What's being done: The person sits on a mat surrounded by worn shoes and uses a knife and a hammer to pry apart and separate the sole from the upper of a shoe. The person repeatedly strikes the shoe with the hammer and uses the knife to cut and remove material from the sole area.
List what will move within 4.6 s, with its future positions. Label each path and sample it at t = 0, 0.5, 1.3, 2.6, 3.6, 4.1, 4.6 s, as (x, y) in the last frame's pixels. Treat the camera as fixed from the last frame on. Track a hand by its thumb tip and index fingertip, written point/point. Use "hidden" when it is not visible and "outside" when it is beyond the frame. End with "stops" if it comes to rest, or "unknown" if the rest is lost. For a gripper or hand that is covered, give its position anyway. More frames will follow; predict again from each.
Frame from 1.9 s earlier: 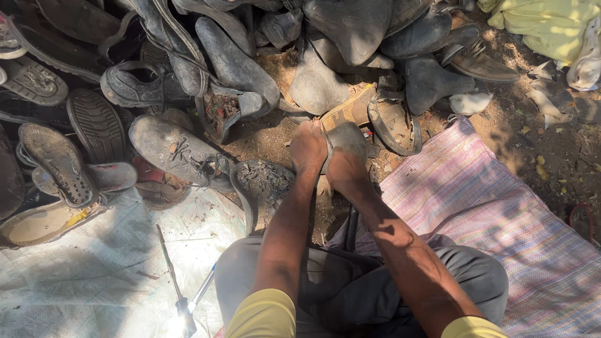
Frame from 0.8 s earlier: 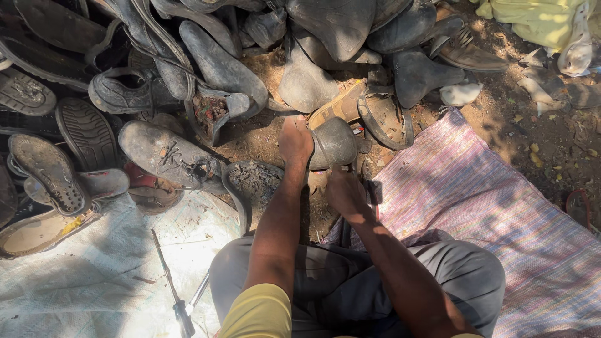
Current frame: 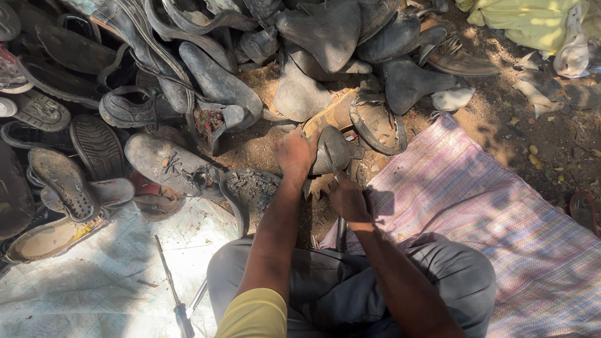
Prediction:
knife with orange-tipped handle: (332, 167) (328, 168) hidden hidden (329, 177) (335, 167) (333, 182)
knife with blue-tipped handle: (198, 296) (198, 296) (198, 296) (198, 296) (198, 296) (198, 296) (151, 294)
grey shoe upper piece with purple lining: (330, 151) (329, 149) (332, 141) (331, 144) (334, 169) stops
left hand: (319, 131)/(298, 139) (302, 132)/(294, 144) (304, 136)/(299, 149) (307, 134)/(300, 145) (253, 161)/(256, 166) outside (166, 297)/(163, 300)
right hand: (331, 182)/(333, 179) (329, 184)/(334, 175) (323, 159)/(320, 138) (324, 167)/(321, 145) (332, 192)/(332, 170) (335, 185)/(337, 162) (335, 201)/(337, 182)

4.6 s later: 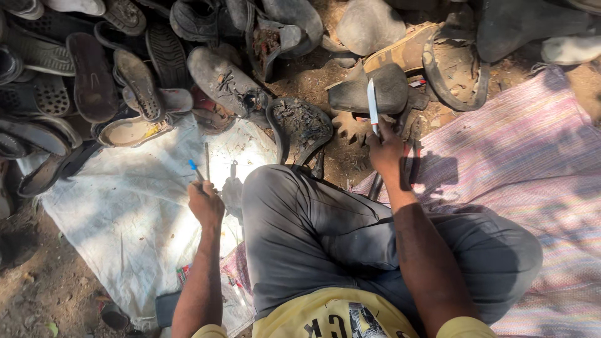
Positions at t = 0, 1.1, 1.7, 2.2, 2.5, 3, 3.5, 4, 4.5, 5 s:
knife with orange-tipped handle: (374, 115) (475, 155) stops
knife with blue-tipped handle: (197, 173) (378, 152) (379, 151) (378, 136) (377, 131) (398, 121) (393, 116) (398, 120) (441, 86) (426, 64)
grey shoe upper piece with purple lining: (368, 93) (368, 93) (368, 93) (368, 93) (368, 93) (388, 84) (391, 84) (389, 80) (370, 80) (377, 86)
left hand: (208, 180)/(206, 183) (363, 142)/(365, 140) (360, 139)/(366, 136) (366, 110)/(367, 112) (360, 104)/(361, 106) (373, 88)/(371, 70) (377, 88)/(376, 74) (370, 103)/(378, 80) (398, 124)/(399, 128) (359, 121)/(357, 91)
right hand: (370, 134)/(378, 115) (386, 163)/(393, 158) (388, 161)/(391, 150) (387, 153)/(385, 157) (394, 149)/(389, 141) (401, 132)/(407, 117) (393, 130)/(396, 118) (405, 136)/(408, 122) (434, 68)/(423, 92) (405, 42)/(412, 66)

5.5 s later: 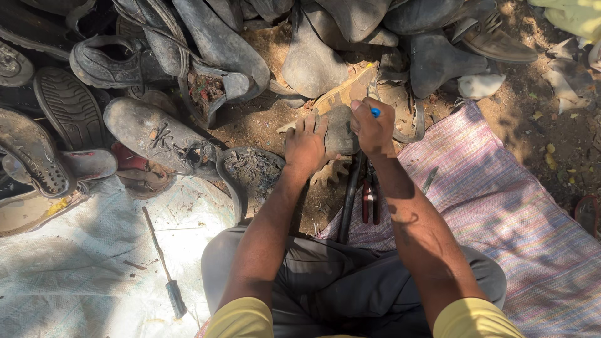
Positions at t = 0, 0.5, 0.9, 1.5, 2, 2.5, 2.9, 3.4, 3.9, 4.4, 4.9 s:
knife with blue-tipped handle: (370, 111) (358, 119) (454, 104) (371, 154) (338, 158) (338, 160) (337, 160) (334, 154) (333, 151) (333, 142) (335, 151)
grey shoe upper piece with purple lining: (334, 132) (332, 136) (338, 144) (344, 136) (346, 138) (348, 140) (341, 138) (344, 133) (344, 133) (345, 132) (343, 136)
left hand: (339, 161)/(323, 119) (337, 157)/(325, 118) (339, 163)/(324, 119) (328, 158)/(306, 124) (331, 118)/(310, 123) (323, 119)/(311, 112) (321, 124)/(318, 114) (332, 108)/(318, 111) (329, 105)/(322, 107) (324, 101)/(316, 107) (327, 107)/(318, 113)
right hand: (356, 108)/(366, 128) (345, 115)/(357, 133) (507, 79)/(491, 107) (399, 164)/(393, 159) (342, 185)/(346, 179) (339, 181)/(348, 159) (338, 182)/(348, 158) (339, 183)/(347, 160) (338, 191)/(346, 158) (340, 172)/(345, 144) (338, 181)/(347, 151)

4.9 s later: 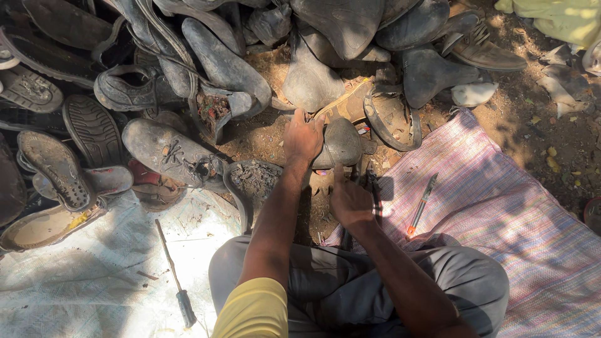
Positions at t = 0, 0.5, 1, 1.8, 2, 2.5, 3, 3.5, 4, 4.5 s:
knife with blue-tipped handle: (333, 159) (333, 158) (329, 151) (334, 166) (334, 163) (334, 171) (333, 166) (331, 157) (333, 174) (335, 163)
left hand: (324, 117)/(317, 124) (327, 118)/(316, 123) (327, 115)/(318, 121) (327, 113)/(314, 118) (326, 110)/(312, 114) (334, 124)/(323, 128) (332, 121)/(320, 133) (333, 122)/(321, 132) (336, 122)/(319, 132) (337, 113)/(319, 124)
right hand: (338, 187)/(345, 158) (338, 192)/(344, 162) (335, 187)/(341, 156) (340, 198)/(346, 173) (337, 192)/(344, 169) (338, 191)/(343, 170) (335, 195)/(343, 167) (334, 190)/(340, 172) (338, 200)/(346, 175) (342, 201)/(348, 174)

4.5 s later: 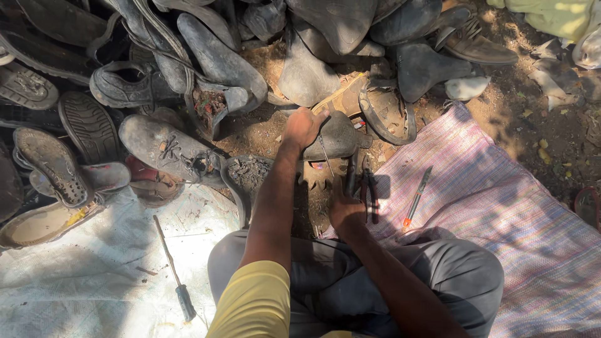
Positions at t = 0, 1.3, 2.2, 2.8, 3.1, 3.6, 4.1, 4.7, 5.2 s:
knife with blue-tipped handle: (328, 161) (361, 162) (322, 149) (319, 140) (314, 134) (320, 133) (320, 140) (321, 141) (318, 134)
grey shoe upper piece with purple lining: (334, 136) (316, 125) (315, 152) (316, 154) (314, 153) (319, 152) (320, 158) (319, 156) (317, 154)
dark rubber sole piece: hidden (322, 125) (327, 143) (332, 144) (333, 140) (333, 141) (337, 144) (337, 143) (336, 138)
left hand: (329, 112)/(312, 123) (309, 150)/(286, 139) (301, 141)/(297, 140) (309, 142)/(301, 143) stops
right hand: (336, 198)/(341, 172) (360, 186)/(366, 167) (332, 174)/(334, 149) (332, 161)/(334, 138) (327, 153)/(330, 136) (336, 148)/(335, 144) (334, 154)/(333, 143) (336, 162)/(333, 138) (327, 149)/(332, 148)

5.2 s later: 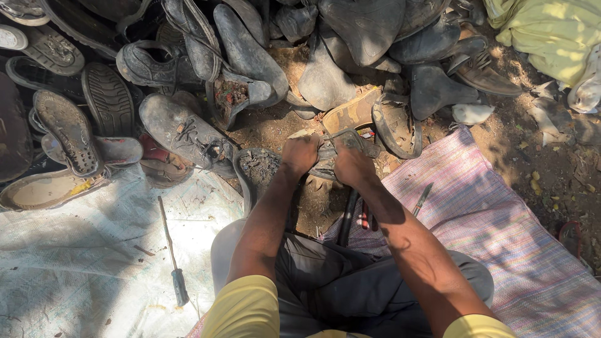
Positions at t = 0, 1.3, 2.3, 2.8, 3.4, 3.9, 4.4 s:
knife with blue-tipped handle: (331, 140) (339, 150) (387, 185) stops
grey shoe upper piece with purple lining: (324, 160) (327, 162) (327, 179) (292, 159) (313, 156) (490, 132) (515, 159)
dark rubber sole piece: (345, 147) (347, 156) (345, 191) (354, 173) (360, 167) stops
left hand: (313, 149)/(313, 146) (312, 144)/(306, 146) (329, 168)/(323, 165) (281, 134)/(275, 140) (292, 158)/(296, 163) (341, 174)/(335, 169) (347, 170)/(338, 161)
right hand: (338, 156)/(341, 156) (352, 165)/(350, 161) (351, 194)/(360, 160) (370, 178)/(377, 173) (334, 181)/(338, 161) (519, 141)/(518, 143) (553, 154)/(566, 149)

